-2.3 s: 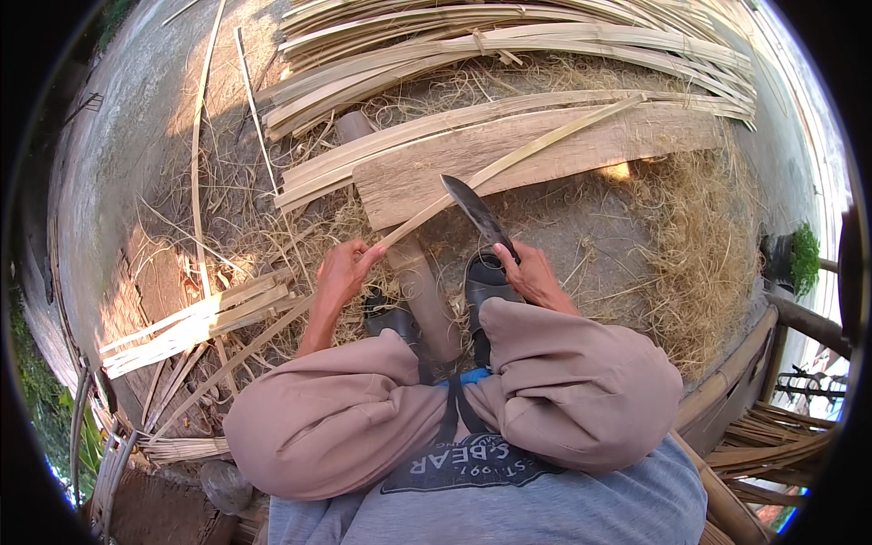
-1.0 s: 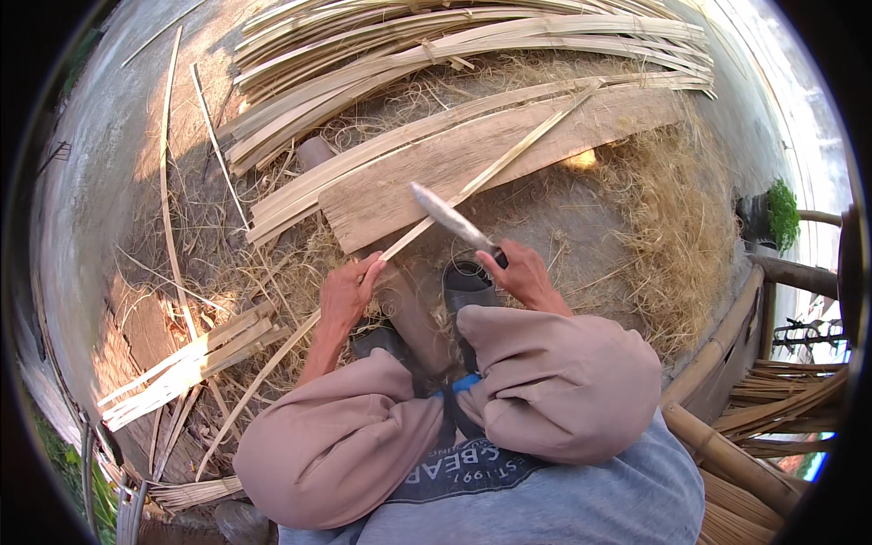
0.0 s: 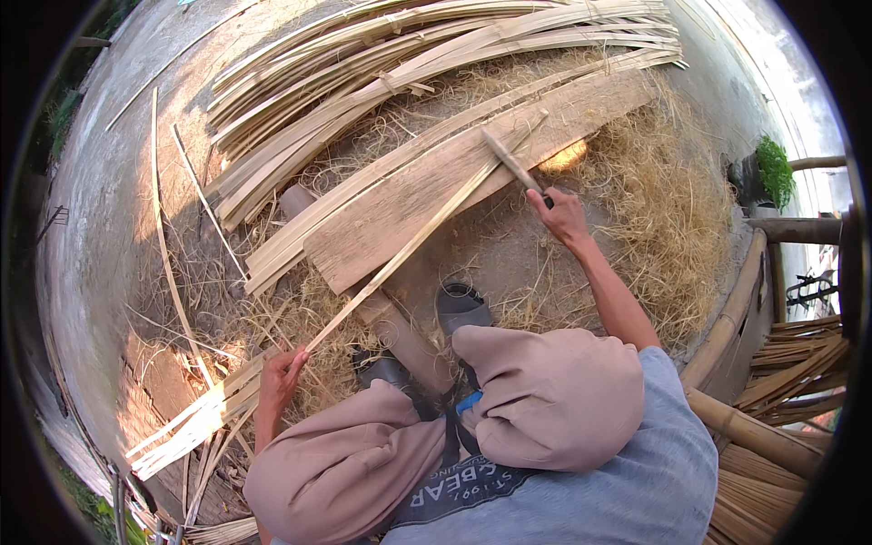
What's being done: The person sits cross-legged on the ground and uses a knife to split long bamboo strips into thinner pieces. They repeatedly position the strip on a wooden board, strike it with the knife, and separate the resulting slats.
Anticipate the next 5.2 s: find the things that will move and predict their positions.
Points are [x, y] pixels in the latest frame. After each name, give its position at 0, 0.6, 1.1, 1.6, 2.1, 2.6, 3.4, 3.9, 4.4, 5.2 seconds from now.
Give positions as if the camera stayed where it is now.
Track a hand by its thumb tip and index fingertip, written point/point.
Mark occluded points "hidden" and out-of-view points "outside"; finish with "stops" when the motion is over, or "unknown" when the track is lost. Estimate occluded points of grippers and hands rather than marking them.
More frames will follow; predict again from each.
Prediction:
large black-handled knife: [519, 172] [488, 201] [480, 213] [522, 175] [491, 214] [475, 229] [531, 173] [523, 178] [488, 218] [539, 190]
long thin bamboo strip: [341, 316] [361, 293] [344, 322] [355, 320] [371, 300] [370, 304] [375, 309] [387, 284] [387, 284] [383, 297]
left hand: [306, 351]/[304, 346] [347, 318]/[334, 332] [312, 362]/[305, 376] [300, 384]/[296, 395] [386, 291]/[379, 275] [381, 301]/[373, 287] [392, 305]/[385, 285] [409, 267]/[401, 261] [410, 265]/[401, 257] [413, 275]/[401, 264]
right hand: [534, 195]/[551, 212] [484, 237]/[507, 245] [510, 214]/[531, 224] [534, 189]/[552, 209] [512, 228]/[534, 232] [507, 223]/[532, 227] [535, 190]/[551, 208] [524, 206]/[541, 219] [521, 209]/[542, 222] [543, 197]/[542, 217]

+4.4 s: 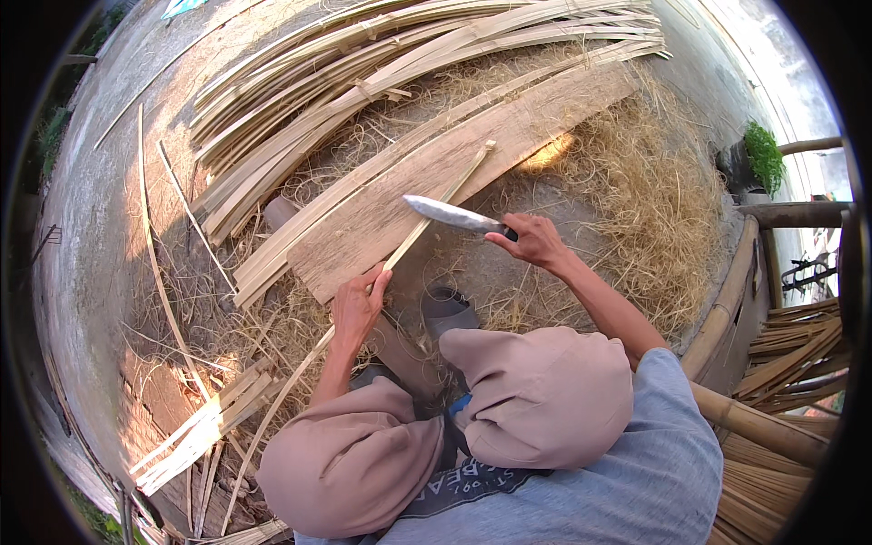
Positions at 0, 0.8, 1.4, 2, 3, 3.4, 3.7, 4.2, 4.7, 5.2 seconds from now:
large black-handled knife: [466, 219] [516, 187] [494, 211] [474, 243] [447, 261] [408, 299] [470, 187] [479, 185] [484, 173] [414, 170]
long thin bamboo strip: [368, 292] [365, 305] [364, 302] [360, 309] [350, 321] [350, 318] [352, 311] [356, 311] [341, 326] [311, 327]
left hand: [389, 272]/[381, 264] [393, 281]/[381, 271] [388, 284]/[375, 274] [382, 289]/[371, 277] [342, 330]/[339, 356] [351, 317]/[351, 340] [360, 302]/[352, 320] [363, 307]/[352, 323] [340, 336]/[333, 352] [342, 298]/[337, 314]
right hand: [498, 208]/[521, 219] [521, 194]/[521, 214] [503, 219]/[510, 242] [478, 254]/[491, 274] [463, 255]/[472, 277] [431, 301]/[447, 311] [480, 219]/[493, 201] [485, 209]/[502, 222] [493, 192]/[517, 207] [423, 205]/[439, 187]

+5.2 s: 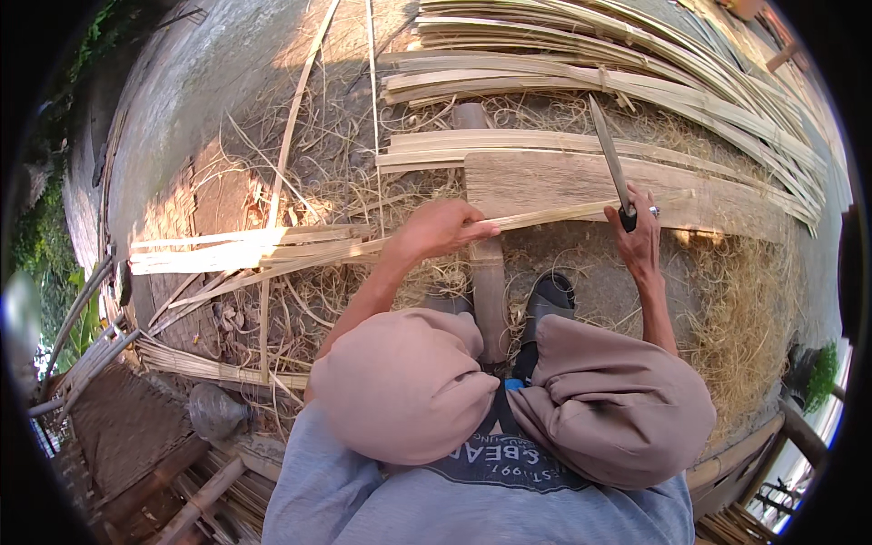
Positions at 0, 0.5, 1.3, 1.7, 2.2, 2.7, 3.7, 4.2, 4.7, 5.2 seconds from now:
large black-handled knife: [616, 173] [593, 158] [497, 185] [463, 207] [457, 204] [506, 181] [615, 248] [604, 251] [603, 247] [658, 268]
long thin bamboo strip: [443, 233] [406, 250] [313, 234] [344, 260] [330, 263] [288, 268] hidden hidden hidden hidden
long thin bamboo strip: hidden hidden hidden hidden hidden hidden [602, 144] [618, 138] [616, 146] [645, 185]
left hand: [497, 228]/[474, 238] [411, 263]/[415, 258] [360, 239]/[376, 215] [369, 257]/[387, 266] [421, 268]/[432, 259] [301, 260]/[310, 258] [454, 152]/[445, 142] [449, 130]/[430, 128] [451, 143]/[425, 162] [442, 193]/[420, 203]
right hand: [605, 205]/[623, 201] [591, 195]/[616, 203] [500, 222]/[525, 219] [464, 246]/[487, 240] [456, 244]/[471, 245] [493, 223]/[498, 227] [603, 259]/[601, 278] [590, 261]/[587, 277] [593, 257]/[583, 274] [650, 281]/[625, 282]

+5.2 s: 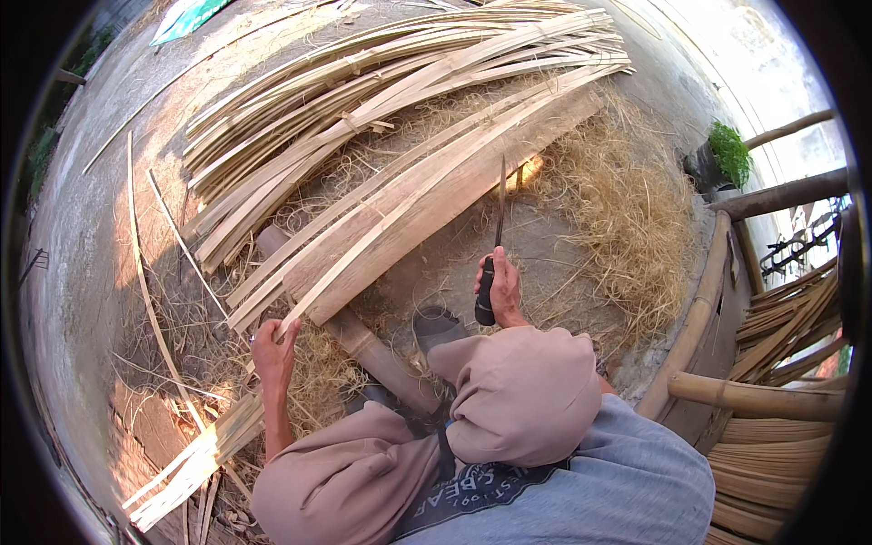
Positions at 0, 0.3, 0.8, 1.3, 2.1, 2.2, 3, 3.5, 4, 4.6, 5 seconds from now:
large black-handled knife: [499, 233] [524, 232] [495, 181] [458, 237] [452, 244] [488, 205] [431, 234] [458, 223] [457, 231] [483, 187] [462, 214]
long thin bamboo strip: [439, 178] [437, 191] [458, 204] [451, 212] [438, 221] [438, 213] [427, 229] [427, 224] [415, 246] [410, 252] [409, 264]
left hand: [289, 319]/[282, 337] [264, 345]/[268, 361] [343, 326]/[331, 343] [336, 332]/[328, 358] [306, 357]/[299, 382] [305, 357]/[299, 380] [301, 386]/[297, 400] [309, 390]/[302, 405] [282, 436]/[280, 445] [270, 464]/[272, 477] [269, 477]/[273, 493]
right hand: [499, 249]/[482, 266] [522, 248]/[500, 260] [495, 204]/[508, 219] [464, 268]/[482, 270] [470, 267]/[487, 274] [483, 234]/[497, 249] [445, 256]/[468, 265] [460, 253]/[481, 262] [477, 246]/[502, 250] [501, 201]/[518, 218] [481, 231]/[506, 235]

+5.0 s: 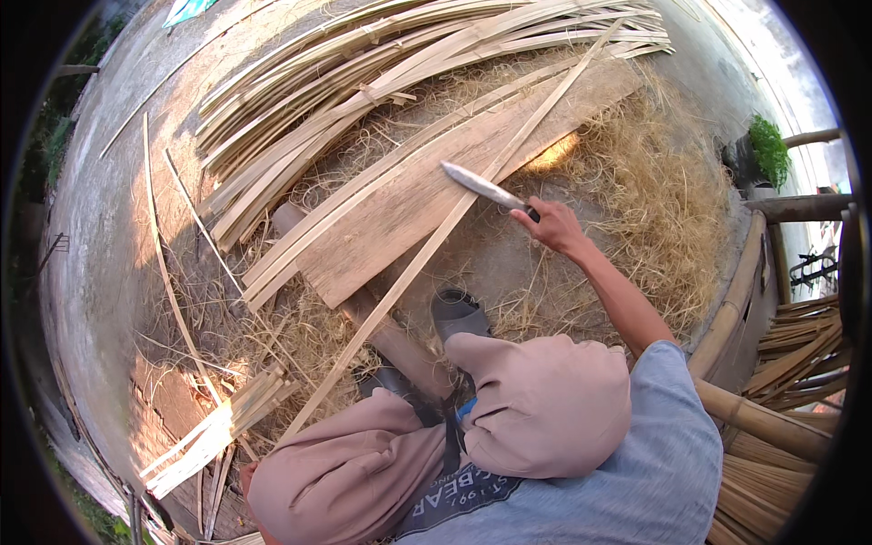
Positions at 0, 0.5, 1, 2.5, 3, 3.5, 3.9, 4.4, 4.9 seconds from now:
large black-handled knife: [495, 192] [532, 155] [426, 260] [425, 276] [461, 220] [549, 153] [401, 284] [447, 220] [417, 249]
long thin bamboo strip: [437, 238] [462, 201] [461, 198] [482, 179] [475, 185] [467, 201] [455, 179] [448, 185] [439, 185]
left hand: [282, 446]/[284, 462] [336, 327]/[335, 341] [360, 309]/[352, 326] [367, 311]/[366, 299] [360, 318]/[360, 305] [332, 344]/[331, 332] [342, 320]/[349, 340] [332, 330]/[338, 347] [317, 323]/[324, 351]
right hand: [513, 212]/[539, 218] [537, 173]/[556, 194] [445, 280]/[472, 279] [450, 297]/[475, 290] [490, 232]/[516, 234] [556, 173]/[571, 196] [432, 294]/[458, 290] [469, 234]/[495, 238] [433, 271]/[459, 273]

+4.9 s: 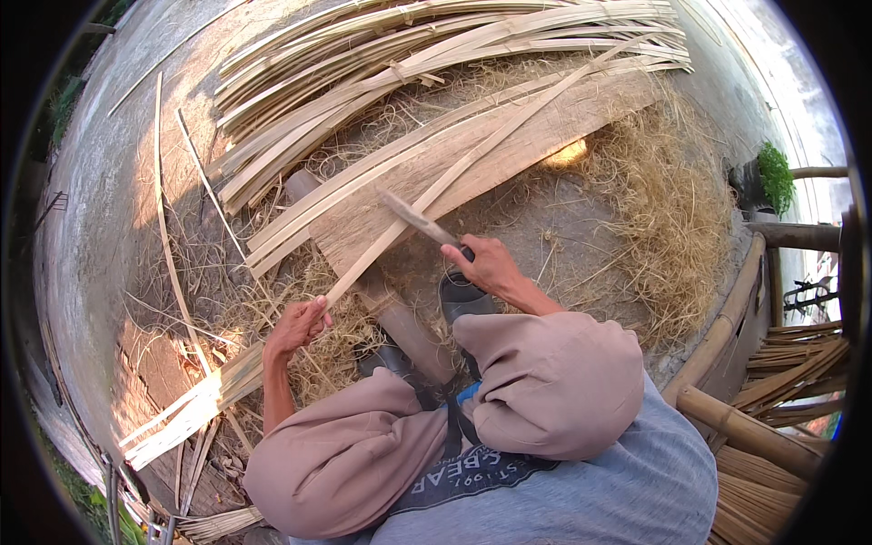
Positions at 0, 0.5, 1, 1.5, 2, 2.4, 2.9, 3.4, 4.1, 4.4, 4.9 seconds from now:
large black-handled knife: [431, 229] [477, 206] [569, 148] [514, 177] [563, 153] [515, 183] [553, 162] [604, 147] [482, 204] [493, 199] [561, 160]
long thin bamboo strip: [458, 169] [456, 199] [454, 205] [437, 219] [440, 219] [435, 220] [438, 219] [440, 214] [493, 168] [500, 165] [482, 180]
left hand: [321, 296]/[325, 326] [312, 328]/[318, 354] [273, 381]/[266, 400] [246, 417]/[243, 435] [248, 416]/[245, 435] [250, 417]/[247, 436] [254, 421]/[251, 439] [258, 415]/[255, 434] [375, 278]/[372, 299] [391, 267]/[385, 285] [363, 291]/[358, 310]
right hand: [446, 252]/[469, 258] [493, 229]/[515, 241] [561, 160]/[569, 192] [534, 192]/[553, 208] [557, 174]/[570, 198] [551, 183]/[567, 197] [553, 190]/[568, 209] [588, 155]/[593, 184] [507, 214]/[521, 234] [510, 214]/[526, 233] [563, 180]/[570, 205]

